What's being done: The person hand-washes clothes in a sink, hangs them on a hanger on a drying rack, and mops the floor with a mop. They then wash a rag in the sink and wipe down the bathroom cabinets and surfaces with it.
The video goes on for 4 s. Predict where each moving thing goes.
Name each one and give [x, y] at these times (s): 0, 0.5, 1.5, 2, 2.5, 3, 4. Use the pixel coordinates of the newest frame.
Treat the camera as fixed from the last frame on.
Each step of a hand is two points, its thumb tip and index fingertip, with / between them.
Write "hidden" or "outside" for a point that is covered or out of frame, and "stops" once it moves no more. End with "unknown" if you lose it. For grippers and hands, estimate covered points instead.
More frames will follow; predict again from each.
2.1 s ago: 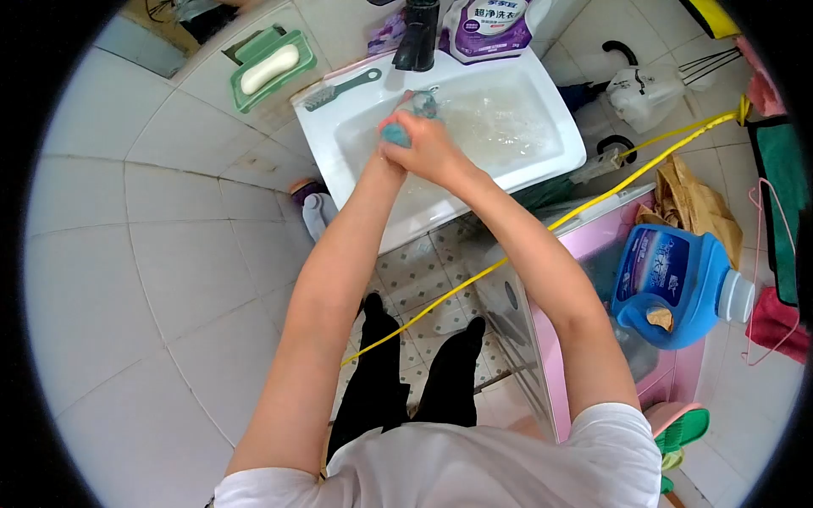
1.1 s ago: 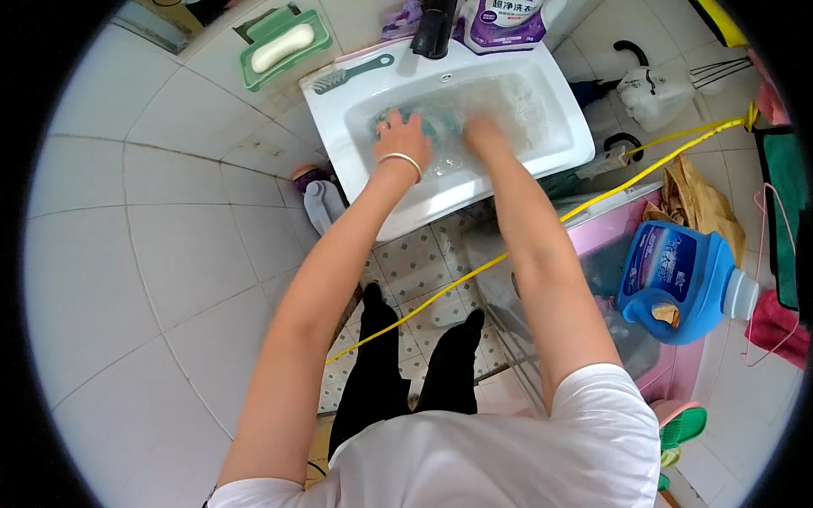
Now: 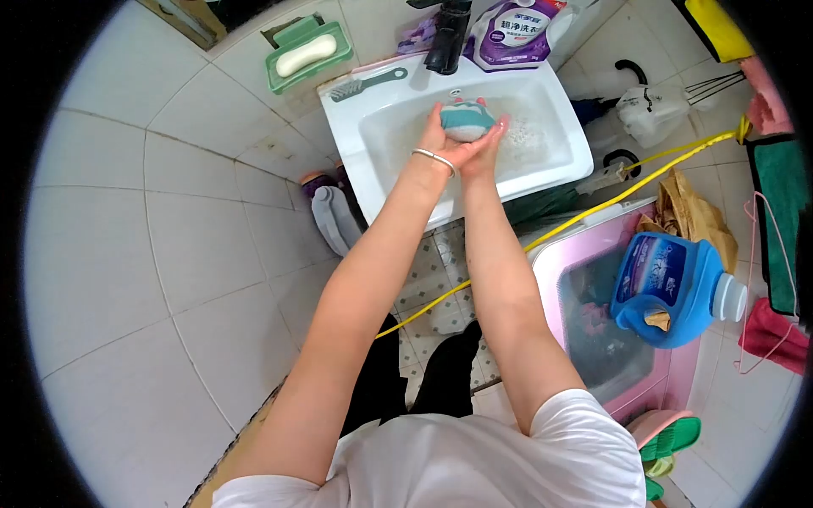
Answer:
teal and white striped rag: [466, 121] [460, 132] [456, 127] [448, 132] [438, 139] [445, 115] [440, 98]
left hand: [438, 96]/[469, 101] [464, 164]/[451, 140] [481, 143]/[469, 145] [455, 155]/[440, 139] [461, 173]/[452, 134] [428, 122]/[442, 100] [452, 145]/[411, 106]
right hand: [500, 113]/[474, 103] [454, 109]/[453, 107] [452, 90]/[445, 92] [427, 118]/[443, 103] [456, 131]/[433, 103] [445, 133]/[453, 119] [491, 89]/[496, 64]

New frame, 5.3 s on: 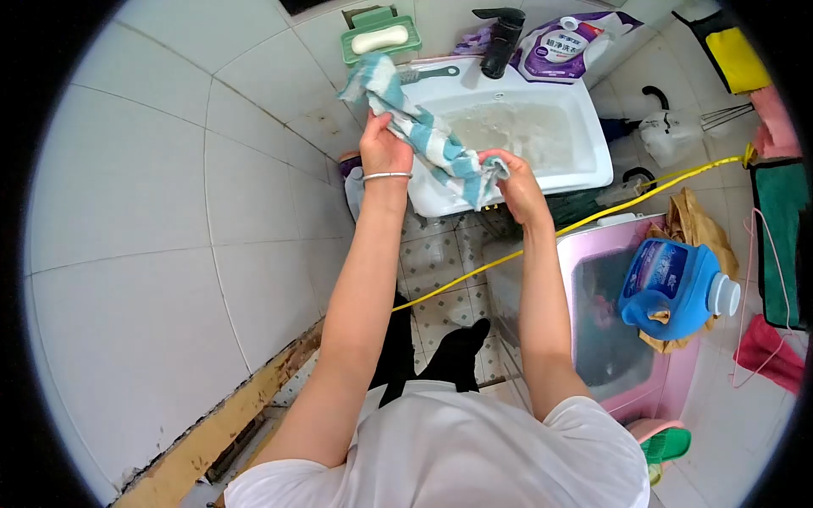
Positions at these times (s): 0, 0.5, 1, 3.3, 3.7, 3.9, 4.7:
teal and white striped rag: [427, 135] [460, 163] [475, 202] [448, 223] [446, 222] [443, 222] [407, 223]
left hand: [389, 114]/[388, 92] [484, 184]/[479, 148] [459, 228]/[468, 209] [293, 349]/[279, 347] [283, 349]/[269, 345] [283, 346]/[270, 341] [303, 347]/[298, 340]
right hand: [491, 163]/[479, 154] [486, 155]/[487, 133] [492, 218]/[488, 201] [448, 218]/[475, 216] [457, 213]/[472, 209] [441, 222]/[463, 213] [414, 222]/[420, 213]

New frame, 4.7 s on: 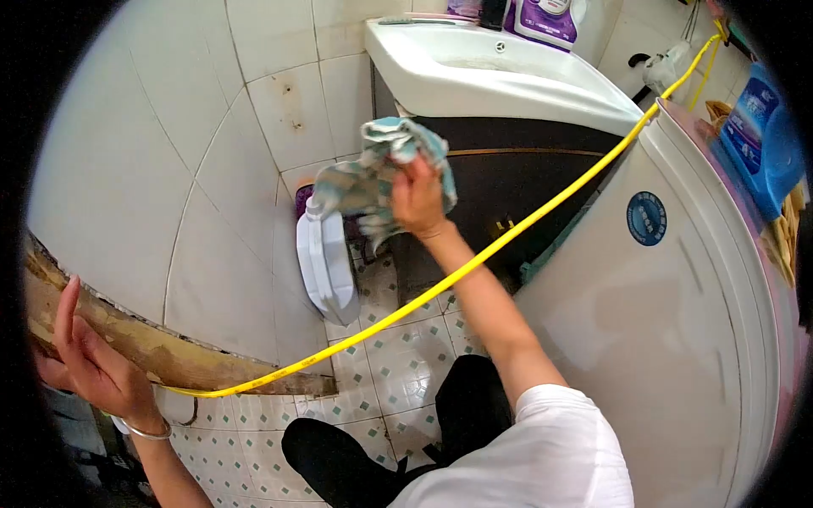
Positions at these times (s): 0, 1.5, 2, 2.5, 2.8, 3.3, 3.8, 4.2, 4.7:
teal and white striped rag: [380, 175] [523, 234] [504, 242] [486, 250] [473, 255] [487, 255] [522, 214] [457, 263] [469, 265]
left hand: [76, 323]/[69, 285] [84, 304]/[88, 282] unknown
right hand: [394, 179]/[406, 147] [534, 201]/[544, 201] unknown

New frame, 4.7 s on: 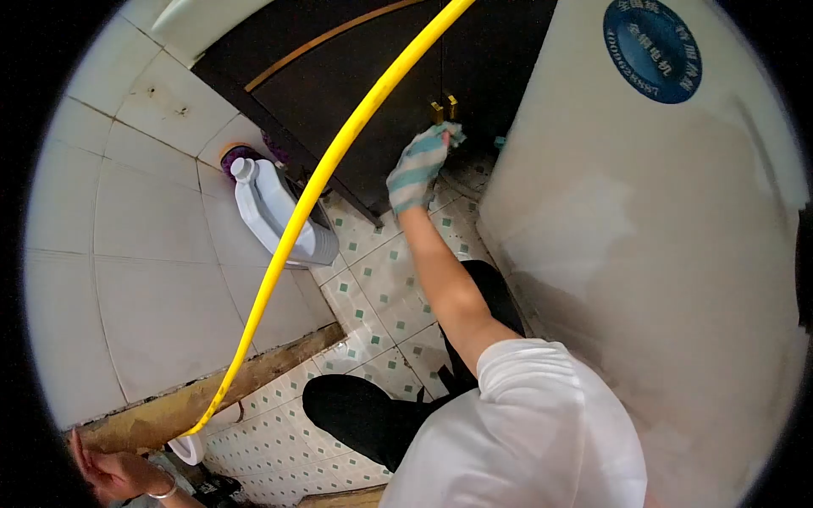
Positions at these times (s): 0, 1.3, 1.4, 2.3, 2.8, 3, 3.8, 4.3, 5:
teal and white striped rag: [419, 165] [441, 161] [443, 160] [443, 165] [374, 207] [444, 176] [399, 174] [351, 237] [352, 194]
right hand: [444, 138]/[439, 126] [438, 129]/[447, 116] [439, 126]/[444, 115] [451, 148]/[459, 146] [388, 178]/[399, 171] [441, 135]/[454, 131] [354, 152]/[384, 134] [347, 218]/[359, 190] [337, 207]/[327, 190]

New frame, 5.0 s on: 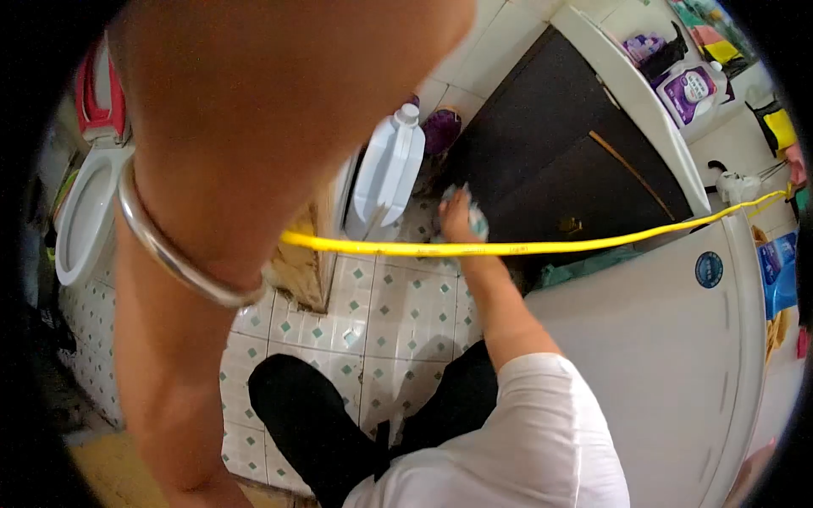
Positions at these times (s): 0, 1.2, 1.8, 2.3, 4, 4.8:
teal and white striped rag: [470, 218] [556, 75] [478, 114] [453, 233] [465, 239] [545, 300]
right hand: [450, 216]/[453, 198] [557, 70]/[571, 52] [498, 119]/[489, 110] [435, 234]/[435, 226] [482, 242]/[470, 243] [530, 293]/[535, 284]

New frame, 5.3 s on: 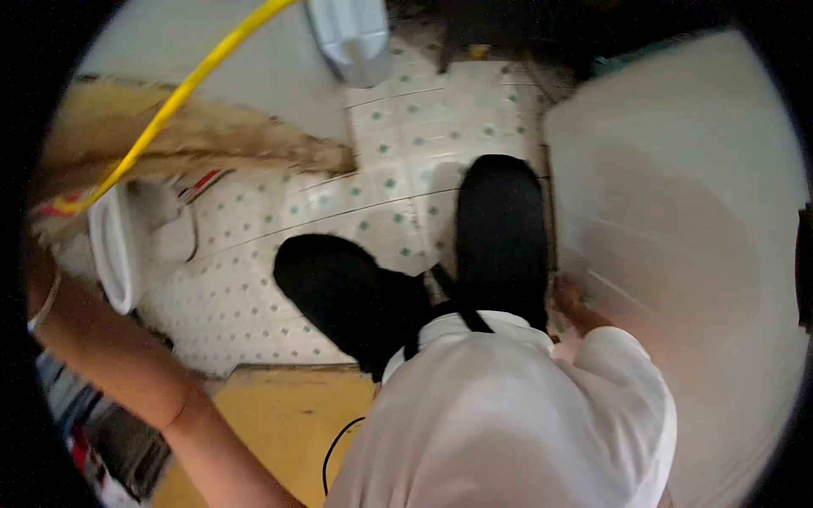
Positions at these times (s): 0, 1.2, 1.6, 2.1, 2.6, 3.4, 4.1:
teal and white striped rag: hidden [401, 30] [344, 118] [253, 12] [281, 38] [195, 68] hidden

